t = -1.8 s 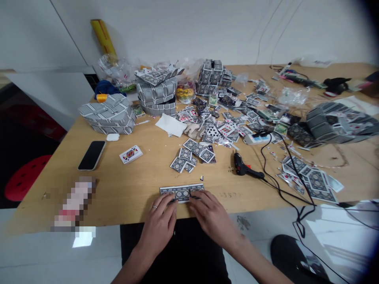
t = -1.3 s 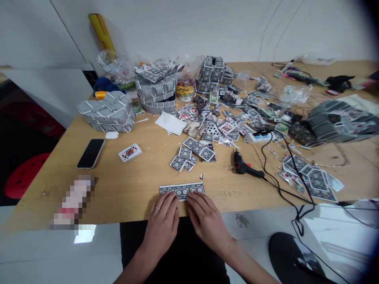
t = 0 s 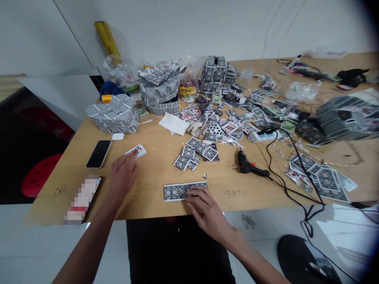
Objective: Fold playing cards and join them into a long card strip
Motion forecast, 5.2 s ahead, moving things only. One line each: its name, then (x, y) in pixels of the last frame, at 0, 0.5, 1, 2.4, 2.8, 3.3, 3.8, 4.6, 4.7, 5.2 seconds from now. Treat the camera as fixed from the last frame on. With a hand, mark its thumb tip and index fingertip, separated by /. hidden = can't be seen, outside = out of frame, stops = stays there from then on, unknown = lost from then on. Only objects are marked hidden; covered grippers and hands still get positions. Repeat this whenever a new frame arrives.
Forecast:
long strip of joined playing cards: (185, 191) (186, 191) (186, 191) (191, 191) (191, 192) (195, 196) (195, 194) (195, 196) stops
single face playing card: (136, 151) (137, 152) (137, 152) (158, 188) (161, 191) (165, 199) (168, 198) (168, 201) (168, 200) (173, 201)
left hand: (138, 164)/(139, 158) (135, 159)/(136, 152) (135, 158)/(136, 154) (159, 187)/(155, 181) (159, 191)/(157, 184) (161, 200)/(159, 192) (166, 200)/(167, 192) (168, 198)/(171, 190) (169, 196)/(172, 189) (175, 197)/(178, 189)
right hand: (191, 203)/(183, 201) (189, 205)/(182, 204) (186, 208)/(179, 206) (184, 200)/(184, 181) (184, 202)/(184, 181) (189, 206)/(190, 184) (189, 205)/(190, 185) (191, 207)/(186, 188) (191, 207)/(187, 188) (189, 210)/(183, 190)

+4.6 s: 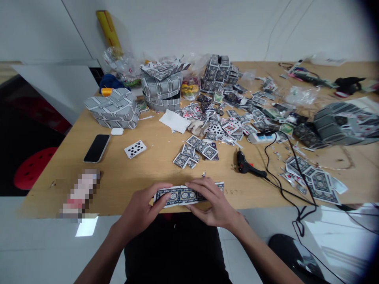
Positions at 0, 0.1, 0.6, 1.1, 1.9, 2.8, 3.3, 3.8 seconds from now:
long strip of joined playing cards: (194, 193) (194, 193) (193, 196) (195, 193) (195, 194) (194, 193) (187, 190) (186, 188)
single face playing card: (168, 197) (168, 196) (173, 197) (173, 193) (173, 194) (171, 194) (168, 191) (167, 188)
left hand: (167, 194)/(171, 187) (168, 193)/(171, 186) (174, 194)/(177, 186) (171, 190)/(173, 197) (175, 191)/(179, 191) (181, 195)/(179, 192) (170, 187)/(165, 181) (178, 206)/(186, 195)
right hand: (190, 204)/(186, 185) (190, 204)/(186, 185) (188, 207)/(183, 187) (187, 202)/(183, 184) (188, 203)/(183, 185) (187, 203)/(181, 186) (184, 200)/(180, 182) (198, 198)/(193, 188)

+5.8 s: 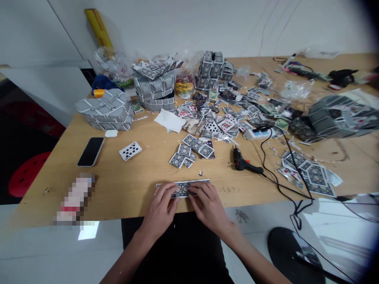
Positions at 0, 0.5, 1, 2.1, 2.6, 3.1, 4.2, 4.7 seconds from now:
left hand: (177, 197)/(181, 187) (179, 198)/(177, 183) (176, 202)/(177, 183) (173, 198)/(173, 182) (170, 198)/(173, 198) (169, 195)/(172, 199) (168, 193)/(169, 198) (158, 192)/(160, 195)
right hand: (192, 195)/(187, 189) (189, 198)/(186, 182) (182, 206)/(179, 184) (180, 198)/(177, 182) (182, 197)/(178, 184) (180, 197)/(172, 191) (180, 197)/(172, 192) (210, 181)/(204, 175)

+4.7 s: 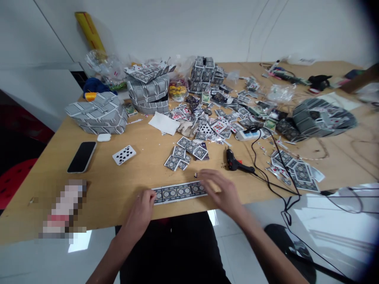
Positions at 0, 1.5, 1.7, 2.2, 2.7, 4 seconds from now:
black and red hot glue gun: (235, 164) (241, 159) (237, 159) (236, 162) (234, 160) (233, 164)
left hand: (153, 197)/(155, 199) (149, 195)/(150, 193) stops
right hand: (205, 183)/(199, 177) (242, 167)/(239, 165) (241, 167)/(235, 164) (240, 163)/(240, 159) (233, 157)/(231, 158) (227, 155)/(224, 156)

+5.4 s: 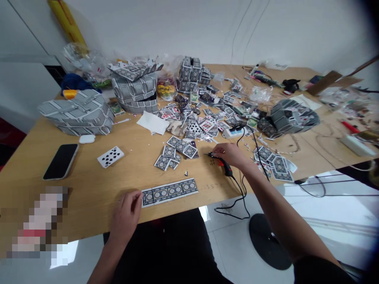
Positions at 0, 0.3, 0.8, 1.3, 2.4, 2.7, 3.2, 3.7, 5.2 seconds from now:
long strip of joined playing cards: (170, 192) (170, 192) (170, 192) (170, 192) (170, 192) (173, 191) (172, 192) (170, 201) (177, 187)
small folded card piece: (162, 162) (162, 162) (162, 162) (162, 162) (155, 178) (149, 197) (130, 204) (130, 204) (153, 202)
left hand: (141, 197)/(141, 195) (137, 196)/(139, 192) (138, 196)/(137, 192) (138, 196)/(137, 192) (146, 198)/(140, 183) (153, 206)/(149, 182) (139, 203)/(131, 193) (129, 196)/(129, 197) (140, 204)/(142, 195)
right hand: (215, 154)/(213, 154) (215, 154)/(213, 154) (215, 154)/(214, 154) (192, 161)/(185, 162) (161, 186)/(159, 175) (156, 206)/(152, 191) (159, 203)/(156, 190) (160, 199)/(155, 194) (159, 199)/(157, 194)

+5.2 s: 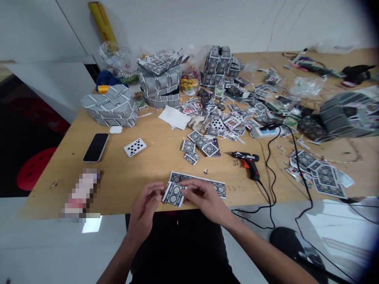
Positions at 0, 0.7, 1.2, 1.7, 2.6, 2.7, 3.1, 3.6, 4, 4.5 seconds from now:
small folded card piece: (174, 194) (173, 195) (175, 197) (177, 200) (182, 205) stops
left hand: (160, 194)/(163, 186) (167, 190)/(167, 188) (170, 192)/(170, 191) (174, 197)/(169, 196) (175, 203)/(171, 204) (176, 205)/(171, 206) (175, 205)/(170, 208) (175, 203)/(174, 204) (177, 202)/(173, 206) (172, 202)/(175, 211)
right hand: (180, 192)/(177, 187) (183, 197)/(175, 191) (185, 198)/(177, 194) (185, 197)/(179, 196) (187, 199)/(185, 202) (187, 201)/(186, 204) (188, 201)/(186, 205) (189, 198)/(186, 203) (186, 200)/(185, 202) (188, 198)/(188, 199)

